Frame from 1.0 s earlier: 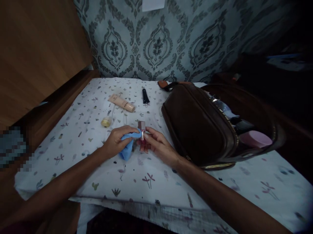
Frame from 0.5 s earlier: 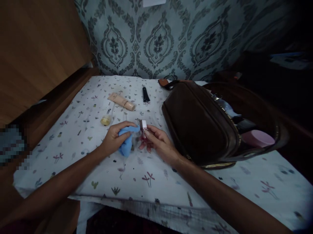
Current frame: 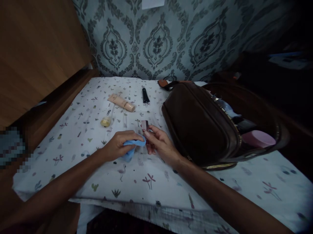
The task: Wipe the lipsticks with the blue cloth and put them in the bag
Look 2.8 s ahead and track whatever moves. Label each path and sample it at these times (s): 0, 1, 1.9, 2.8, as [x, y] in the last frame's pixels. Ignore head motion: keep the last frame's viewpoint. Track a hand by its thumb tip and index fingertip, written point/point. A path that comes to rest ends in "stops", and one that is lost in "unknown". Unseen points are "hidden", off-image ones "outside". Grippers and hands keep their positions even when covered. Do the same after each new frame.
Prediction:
blue cloth: [131, 148] [127, 149] [137, 153] [226, 148]
red lip gloss tube with metallic cap: [145, 131] [146, 134] [159, 131] hidden
left hand: [137, 143]/[144, 142] [136, 141]/[141, 138] [151, 143]/[148, 144] [219, 145]/[249, 132]
right hand: [144, 132]/[143, 132] [144, 132]/[144, 134] [155, 136]/[156, 134] unknown

